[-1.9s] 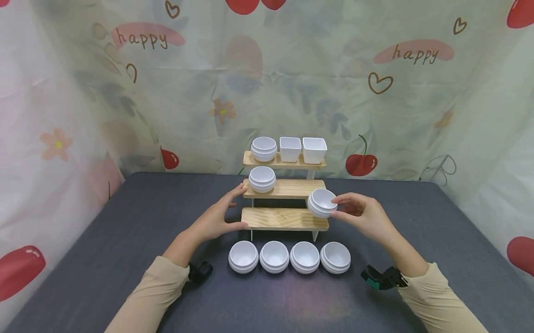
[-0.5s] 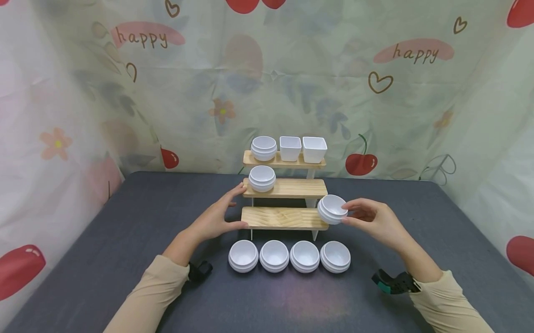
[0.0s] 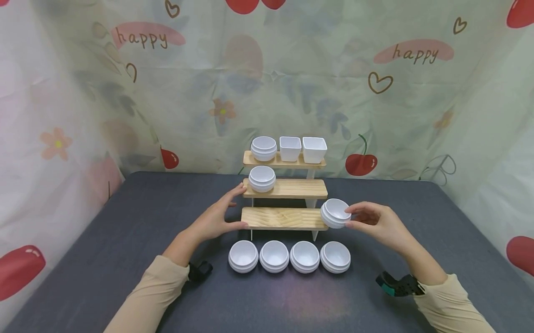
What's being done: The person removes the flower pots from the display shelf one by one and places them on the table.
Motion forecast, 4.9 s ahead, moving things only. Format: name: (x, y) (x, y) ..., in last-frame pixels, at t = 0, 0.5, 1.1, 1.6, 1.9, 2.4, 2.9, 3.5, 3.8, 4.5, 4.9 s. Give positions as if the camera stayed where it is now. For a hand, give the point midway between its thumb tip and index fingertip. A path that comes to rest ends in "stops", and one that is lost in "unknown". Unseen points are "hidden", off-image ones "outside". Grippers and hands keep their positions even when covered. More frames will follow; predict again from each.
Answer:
round white flower pot: (335, 213) (339, 216) (343, 221) (347, 225) (349, 227) (354, 232) (358, 235) (362, 242) (363, 244) (364, 251) (365, 253)
right hand: (342, 217) (346, 219) (350, 222) (355, 226) (357, 227) (362, 232) (366, 236) (369, 242) (371, 245) (372, 251) (373, 253)

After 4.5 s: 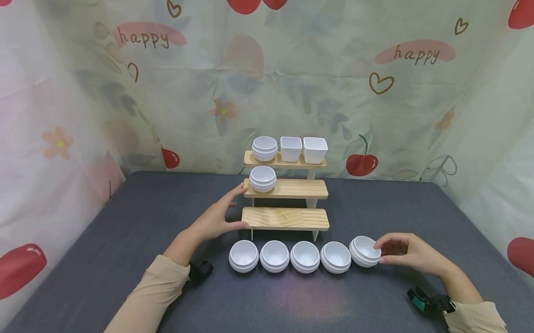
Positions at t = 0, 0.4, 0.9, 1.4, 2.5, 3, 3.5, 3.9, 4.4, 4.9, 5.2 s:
right hand: (372, 251) (373, 254) (374, 255) (374, 257) (355, 220) (324, 205) (290, 190) (275, 180) (268, 180) stops

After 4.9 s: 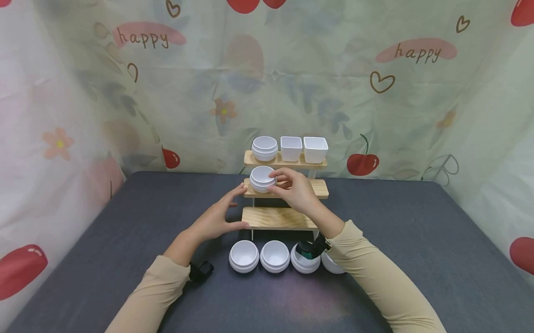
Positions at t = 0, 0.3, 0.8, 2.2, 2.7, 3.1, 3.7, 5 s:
round white flower pot: (263, 179) (263, 179) (265, 180) (271, 192) (272, 196) (273, 200) (271, 207) (270, 220)
right hand: (269, 181) (270, 182) (272, 184) (278, 195) (279, 200) (280, 203) (279, 210) (278, 222)

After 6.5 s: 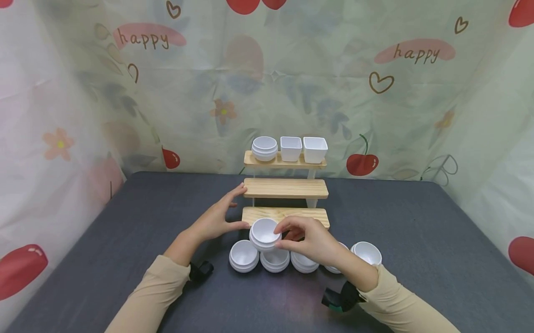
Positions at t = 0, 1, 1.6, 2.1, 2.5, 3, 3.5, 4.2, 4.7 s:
round white flower pot: (265, 234) (262, 248) (259, 256) (256, 263) (253, 268) (251, 276) (249, 281) (244, 289) (241, 291)
right hand: (274, 237) (271, 250) (269, 257) (267, 263) (265, 269) (263, 275) (261, 281) (256, 288) (254, 290)

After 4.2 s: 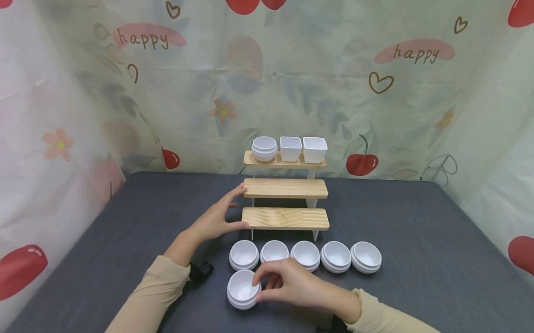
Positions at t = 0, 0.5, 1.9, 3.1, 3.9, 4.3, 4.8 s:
right hand: (256, 288) (254, 290) (252, 291) (259, 261) (277, 225) (298, 194) (317, 166)

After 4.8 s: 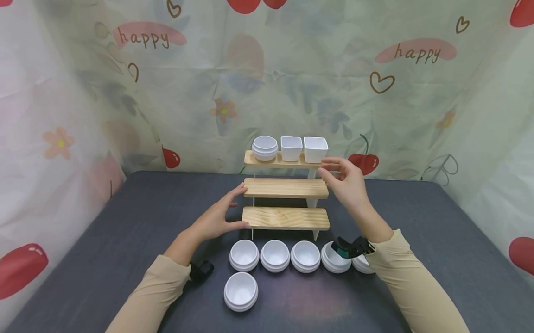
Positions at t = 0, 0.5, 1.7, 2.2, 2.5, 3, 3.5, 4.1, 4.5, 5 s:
square white flower pot: (315, 150) (315, 150) (317, 150) (317, 151) (318, 153) (318, 156) (316, 161) (312, 169) (310, 173) (307, 178)
right hand: (317, 166) (323, 152) (321, 152) (322, 154) (323, 155) (323, 159) (323, 163) (318, 172) (317, 176) (316, 182)

